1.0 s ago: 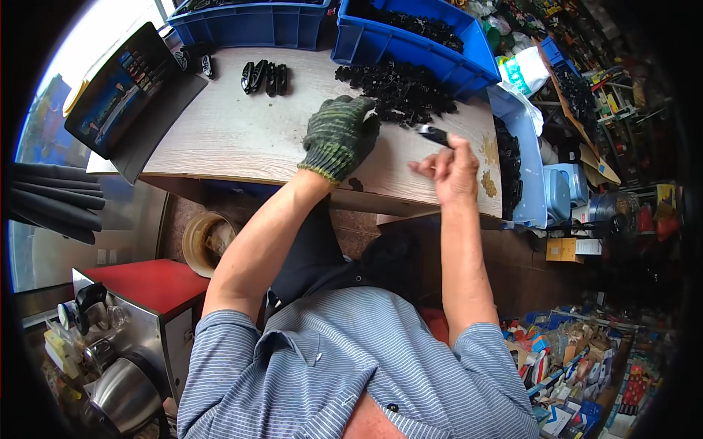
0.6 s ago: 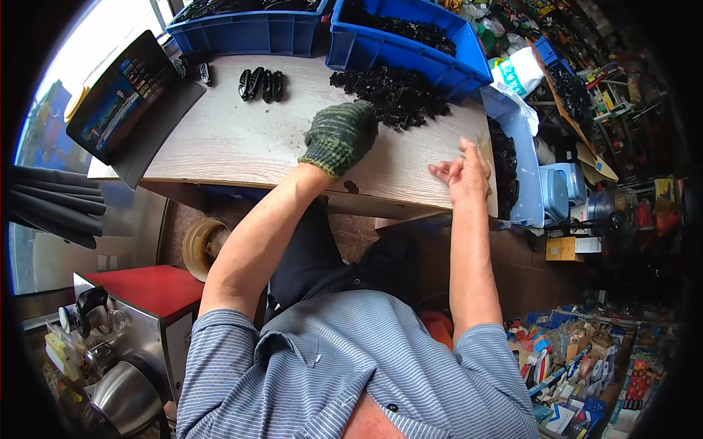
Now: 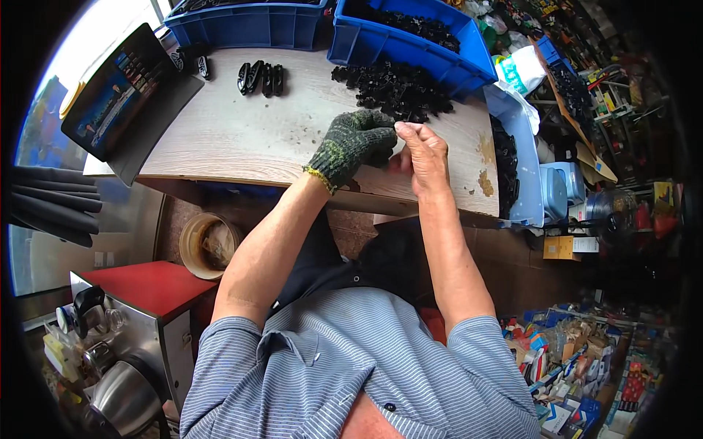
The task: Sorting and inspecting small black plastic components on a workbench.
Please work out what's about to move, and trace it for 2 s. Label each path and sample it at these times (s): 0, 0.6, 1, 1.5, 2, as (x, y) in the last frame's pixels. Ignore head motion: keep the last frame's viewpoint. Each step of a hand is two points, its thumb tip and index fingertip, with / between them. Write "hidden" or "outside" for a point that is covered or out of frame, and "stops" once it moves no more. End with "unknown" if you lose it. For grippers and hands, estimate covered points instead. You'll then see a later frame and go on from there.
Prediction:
left hand: (393, 128)/(394, 131) (392, 130)/(393, 127) (291, 88)/(282, 69) (314, 108)/(319, 86) (328, 119)/(335, 106)

